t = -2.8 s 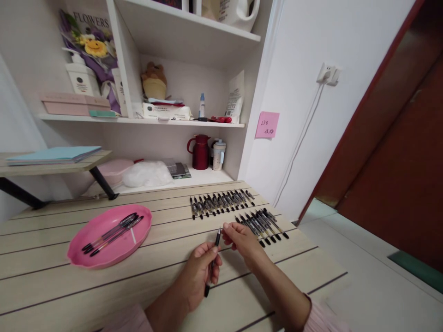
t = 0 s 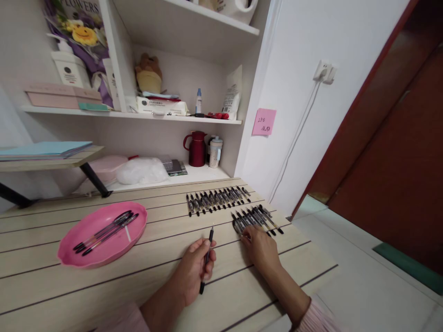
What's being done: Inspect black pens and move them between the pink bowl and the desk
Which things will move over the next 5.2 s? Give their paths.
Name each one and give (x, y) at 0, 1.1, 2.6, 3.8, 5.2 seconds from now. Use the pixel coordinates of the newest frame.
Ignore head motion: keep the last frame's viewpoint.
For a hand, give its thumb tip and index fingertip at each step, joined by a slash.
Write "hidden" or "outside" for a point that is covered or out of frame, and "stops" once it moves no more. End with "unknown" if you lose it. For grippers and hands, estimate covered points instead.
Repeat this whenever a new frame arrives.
black gel pen: (206, 261) (234, 231) (239, 232) stops
left hand: (213, 241)/(213, 245) (211, 240)/(213, 238) (121, 225)/(117, 234) (219, 245)/(220, 242) (211, 239)/(213, 245)
right hand: (247, 237)/(246, 238) (242, 243)/(239, 245) (242, 280)/(243, 289) (222, 213)/(215, 219) (213, 222)/(212, 230)

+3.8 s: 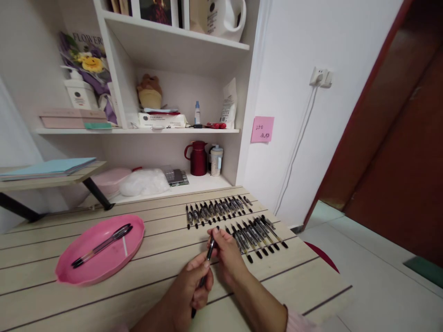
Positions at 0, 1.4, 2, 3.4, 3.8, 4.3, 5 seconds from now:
black gel pen: (204, 272) (199, 278) (199, 278) (192, 273) (188, 266) stops
clear and black pen cap: (214, 237) (218, 241) (221, 240) hidden (211, 262) (212, 256) (224, 241)
left hand: (213, 263)/(215, 259) (206, 255)/(209, 262) (205, 254)/(210, 261) (197, 251)/(201, 255) (191, 247)/(195, 249) stops
right hand: (217, 228)/(211, 234) (208, 237)/(208, 245) (209, 239)/(206, 240) (205, 248)/(205, 253) (215, 230)/(215, 233) (221, 256)/(221, 255) (229, 246)/(235, 248)

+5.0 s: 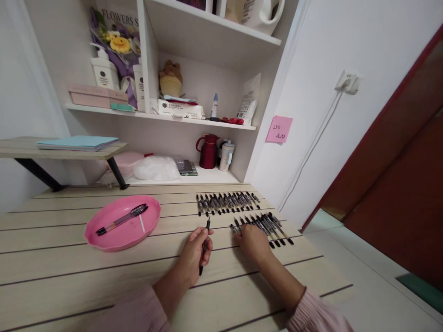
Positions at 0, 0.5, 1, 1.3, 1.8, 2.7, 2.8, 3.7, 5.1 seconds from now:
black gel pen: (204, 246) (204, 246) (204, 247) (204, 246) (204, 246) (205, 246) (204, 246) (213, 250) (237, 239)
left hand: (209, 230)/(212, 233) (209, 230)/(212, 234) (209, 231)/(212, 234) (210, 231)/(212, 234) (211, 230)/(212, 233) (212, 230)/(213, 233) (212, 230)/(212, 233) (216, 235)/(213, 233) (217, 236)/(219, 234)
right hand: (238, 235)/(243, 237) (241, 236)/(246, 236) (244, 244)/(246, 250) (251, 260)/(249, 263) (257, 270)/(249, 275) (255, 259)/(251, 265) (253, 252)/(251, 255) (233, 265)/(233, 273) (249, 254)/(247, 256)

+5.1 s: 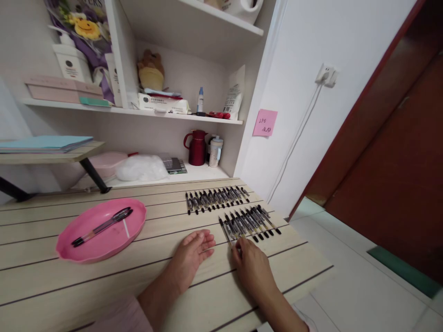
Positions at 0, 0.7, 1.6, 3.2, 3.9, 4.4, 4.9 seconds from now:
black gel pen: (102, 228) (102, 228) (102, 228) hidden (106, 226) (139, 219) (199, 250)
clear and black pen cap: hidden hidden hidden hidden (123, 215) (157, 195) (203, 221)
right hand: (239, 249)/(237, 251) (238, 238)/(237, 242) (233, 243)/(236, 250) (236, 274)/(235, 280) unknown

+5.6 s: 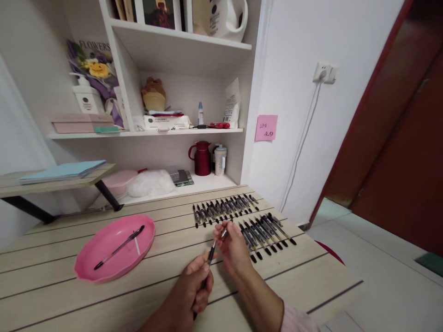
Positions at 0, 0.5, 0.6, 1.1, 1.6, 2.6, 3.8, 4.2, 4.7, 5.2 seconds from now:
black gel pen: (204, 279) (198, 275) (198, 276) (197, 277) (197, 279) (198, 281) (209, 260) (195, 263) stops
clear and black pen cap: (224, 232) (217, 238) (218, 239) (217, 239) (215, 240) (226, 235) (230, 243) (218, 243) (222, 241) (226, 239)
left hand: (213, 265)/(214, 257) (206, 256)/(207, 259) (205, 254)/(207, 259) (204, 254)/(206, 261) (203, 255)/(207, 261) (205, 257)/(209, 263) (211, 243)/(209, 247) stops
right hand: (227, 222)/(224, 225) (204, 234)/(209, 242) (204, 235)/(208, 242) (204, 235)/(205, 242) (204, 236)/(206, 243) (217, 228)/(215, 228) (231, 248)/(225, 245) (211, 249)/(215, 241) unknown

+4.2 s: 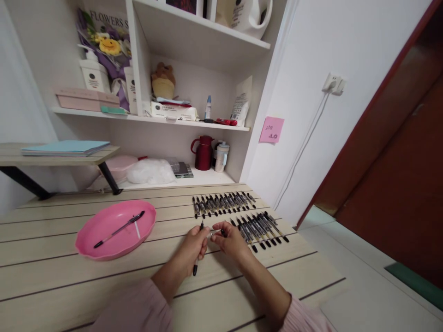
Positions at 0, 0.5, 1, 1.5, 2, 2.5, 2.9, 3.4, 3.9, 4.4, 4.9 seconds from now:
black gel pen: (198, 248) (196, 247) (197, 249) (197, 250) (200, 252) (201, 252) (201, 252) (202, 252) (204, 252) (225, 246) (229, 243)
clear and black pen cap: (219, 232) (222, 231) (225, 230) (227, 236) (227, 233) (228, 234) (229, 236) (229, 236) (229, 236) (229, 236) hidden
left hand: (210, 229)/(207, 234) (210, 229)/(207, 234) (211, 232)/(208, 235) (213, 233)/(209, 236) (216, 235)/(212, 238) (218, 236)/(214, 240) (217, 235)/(215, 240) (207, 233)/(214, 236) (209, 234)/(214, 234) (216, 233)/(219, 236) (218, 234)/(220, 239)

